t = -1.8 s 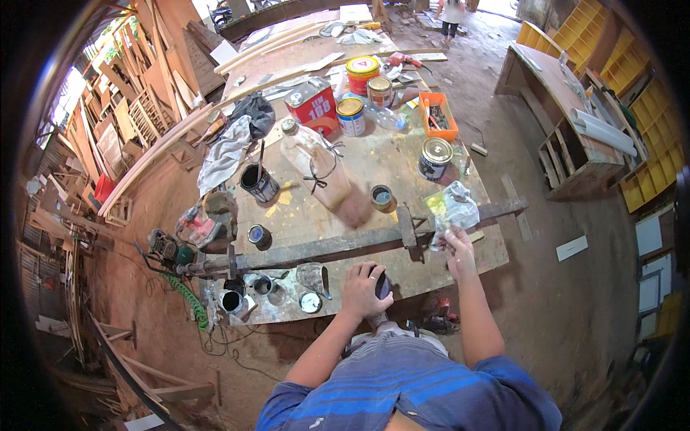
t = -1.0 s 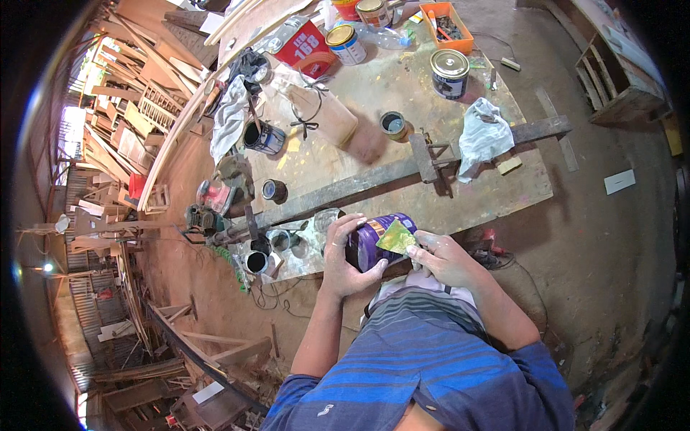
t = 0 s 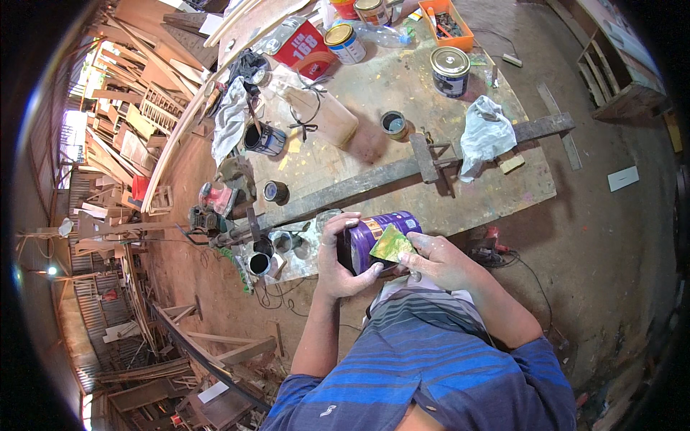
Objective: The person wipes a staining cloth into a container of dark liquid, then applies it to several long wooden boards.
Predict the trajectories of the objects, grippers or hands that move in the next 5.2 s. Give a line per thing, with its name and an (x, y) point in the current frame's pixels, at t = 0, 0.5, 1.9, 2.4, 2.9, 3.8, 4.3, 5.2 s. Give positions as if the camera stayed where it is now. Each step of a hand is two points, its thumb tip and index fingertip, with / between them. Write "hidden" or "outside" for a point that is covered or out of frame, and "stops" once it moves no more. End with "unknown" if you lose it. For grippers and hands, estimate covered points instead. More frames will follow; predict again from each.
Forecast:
purple plastic tub: (379, 237) (382, 239) (379, 253) (307, 355) (274, 381) (209, 366) (181, 335) (154, 308)
round purple lid: (347, 247) (359, 245) (373, 257) (299, 369) (270, 391) (208, 376) (179, 345) (151, 312)
yellow-stained putty knife: (394, 247) (407, 236) (386, 215) (305, 324) (267, 366) (214, 364) (185, 334) (159, 309)
left hand: (380, 266)/(354, 221) (388, 259)/(366, 219) (392, 272)/(359, 235) (322, 364)/(274, 359) (289, 389)/(250, 379) (216, 372)/(197, 367) (187, 342)/(171, 338) (158, 315)/(145, 304)
right hand: (401, 255)/(400, 257) (411, 244)/(400, 242) (389, 244)/(383, 227) (319, 348)/(306, 331) (278, 382)/(271, 369) (213, 367)/(222, 367) (184, 337)/(190, 338) (158, 312)/(161, 312)

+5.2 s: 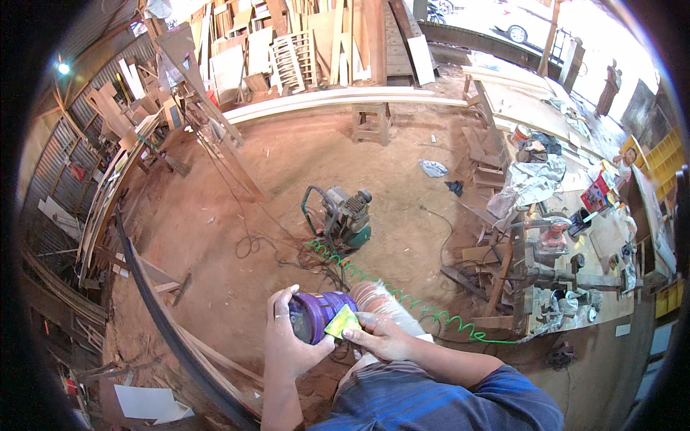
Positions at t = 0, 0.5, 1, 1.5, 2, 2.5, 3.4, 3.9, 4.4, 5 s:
purple plastic tub: (327, 315) (316, 288) (376, 191) (422, 132) (422, 119) (394, 79) (393, 55) (392, 50) stops
round purple lid: (302, 319) (292, 291) (360, 190) (413, 128) (414, 115) (386, 79) (387, 54) (386, 47) stops
yellow-stained putty knife: (344, 323) (332, 297) (391, 200) (434, 142) (430, 126) (401, 83) (398, 59) (397, 54) (397, 54) (411, 50)
left hand: (328, 336)/(294, 288) (316, 308)/(284, 260) (376, 201)/(354, 165) (426, 142)/(410, 112) (425, 126)/(410, 103) (397, 86)/(381, 71) (396, 61)/(384, 47) (393, 54)/(386, 41) stops
right hand: (344, 331)/(334, 331) (331, 302)/(323, 304) (388, 201)/(378, 204) (432, 142)/(430, 149) (423, 122)/(422, 128) (391, 78)/(395, 87) (390, 55)/(394, 61) (389, 50)/(393, 55) (391, 50)/(391, 56) (405, 48)/(406, 51)

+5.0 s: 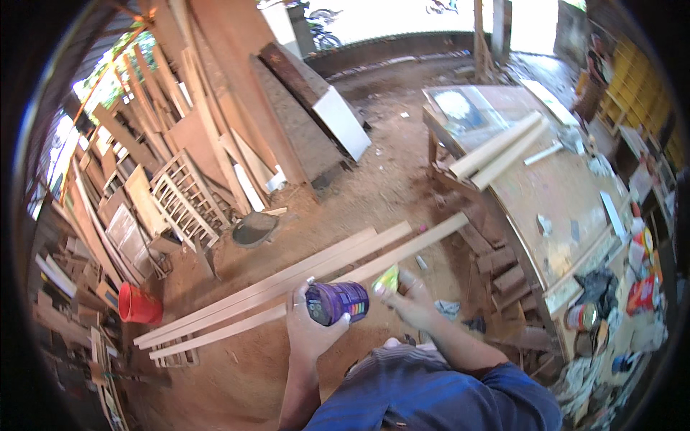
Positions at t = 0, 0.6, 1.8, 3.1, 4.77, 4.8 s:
purple plastic tub: (345, 302) (358, 305) (338, 341) (345, 334) (359, 325) (356, 324)
round purple lid: (320, 305) (338, 305) (332, 344) (343, 340) (355, 326) (352, 325)
yellow-stained putty knife: (387, 282) (430, 271) (412, 356) (423, 350) (375, 296) (375, 294)
left hand: (344, 317)/(310, 284) (357, 319)/(331, 281) (345, 352)/(322, 329) (352, 346)/(334, 329) (360, 334)/(351, 314) (357, 333)/(347, 312)
right hand: (373, 294)/(372, 283) (418, 271)/(423, 271) (412, 362)/(423, 353) (421, 357)/(428, 351) (370, 302)/(373, 294) (368, 300)/(372, 291)

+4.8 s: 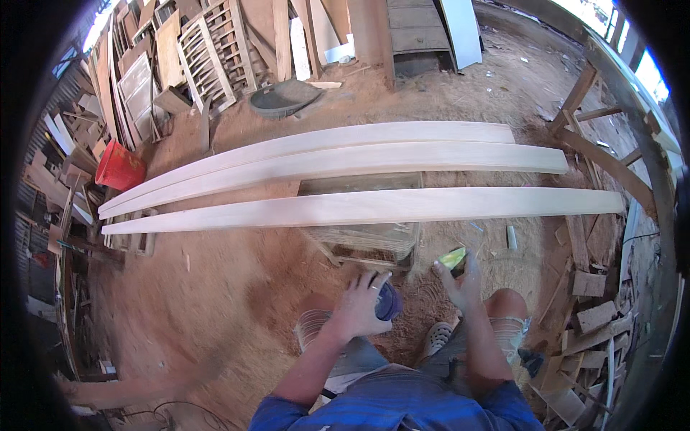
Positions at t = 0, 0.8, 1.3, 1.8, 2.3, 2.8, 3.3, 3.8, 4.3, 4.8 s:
purple plastic tub: (391, 303) (396, 218) (386, 234) (386, 231) (387, 232) (389, 226) (392, 225) (394, 225) (390, 224) (399, 222)
round purple lid: (383, 301) (383, 209) (376, 216) (377, 212) (377, 213) (376, 210) (380, 209) (384, 208) (378, 207) (386, 208)
yellow-stained putty knife: (454, 260) (451, 192) (417, 237) (411, 241) (408, 238) (416, 236) (414, 232) (418, 231) (417, 224) (412, 215)
long pale wooden board: (340, 208) (316, 193) stops
left hand: (385, 320)/(385, 272) (392, 238)/(382, 169) (386, 227)/(389, 177) (377, 205)/(387, 180) (374, 210)/(385, 183) (376, 211)/(386, 179) (382, 211)/(388, 178) (381, 214)/(387, 180) (378, 210)/(384, 177) (384, 210)/(390, 179)
right hand: (437, 265)/(450, 252) (438, 196)/(454, 180) (409, 240)/(406, 226) (404, 243)/(403, 228) (399, 240)/(398, 232) (404, 239)/(408, 232) (403, 232)/(406, 230) (408, 241)/(424, 234) (403, 226)/(405, 224) (409, 229)/(423, 224)

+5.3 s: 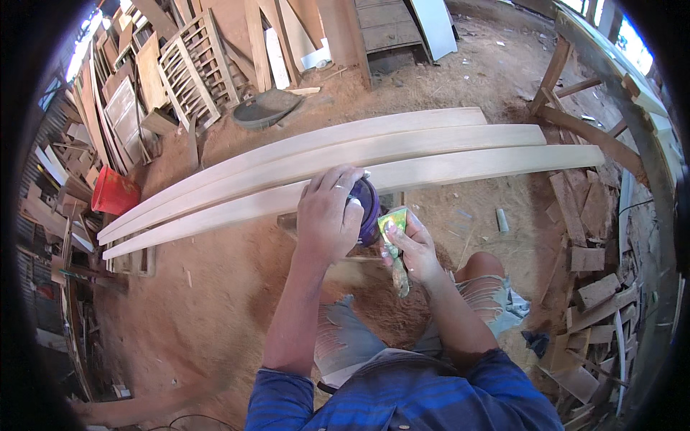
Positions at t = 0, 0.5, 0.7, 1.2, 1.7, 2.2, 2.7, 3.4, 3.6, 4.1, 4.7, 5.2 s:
yellow-stained putty knife: (394, 226) (409, 213) (410, 214) (424, 191) (473, 163) (408, 197) (399, 189) (404, 226) (394, 231) (391, 227) (394, 219) (383, 228)
left hand: (352, 203)/(359, 173) (349, 204)/(356, 174) (352, 205)/(359, 174) (349, 207)/(358, 174) (358, 224)/(367, 185) (358, 221)/(364, 180) (361, 222)/(364, 180) (357, 214)/(365, 177) (354, 214)/(362, 176) (358, 210)/(362, 175) (356, 209)/(361, 170) (348, 206)/(359, 173)
right hand: (388, 224)/(384, 222) (381, 217)/(401, 199) (383, 215)/(403, 202) (400, 188)/(419, 179) (449, 158)/(465, 153) (384, 207)/(395, 190) (384, 198)/(391, 181) (386, 237)/(394, 217) (375, 242)/(384, 225) (383, 229)/(382, 222) (381, 221)/(385, 217) (385, 224)/(377, 222)

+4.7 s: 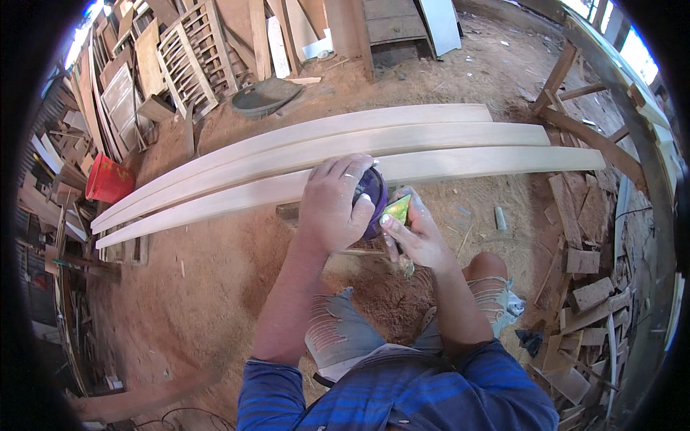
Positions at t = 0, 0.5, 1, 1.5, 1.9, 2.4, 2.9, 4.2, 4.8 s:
purple plastic tub: (373, 213) (372, 212) (377, 211) (391, 212) (391, 204) (390, 205) (387, 196) (377, 200) (381, 195)
round purple lid: (363, 194) (362, 194) (365, 191) (381, 191) (382, 187) (381, 188) (376, 184) (361, 157) (282, 204)
yellow-stained putty knife: (398, 213) (386, 222) (401, 214) (420, 213) (422, 199) (431, 206) (408, 214) (395, 222) (402, 221)
left hand: (360, 201)/(366, 162) (352, 198)/(364, 164) (355, 193)/(364, 157) (378, 195)/(383, 159) (396, 202)/(382, 159) (395, 212)/(383, 161) (396, 205)/(381, 157) (383, 169)/(373, 142) (235, 204)/(276, 163)
right hand: (384, 215)/(389, 210) (388, 217)/(379, 215) (396, 210)/(391, 214) (415, 212)/(417, 222) (417, 207)/(426, 213) (403, 218)/(419, 182) (377, 229)/(395, 186) (354, 234)/(400, 180) (363, 229)/(404, 179)

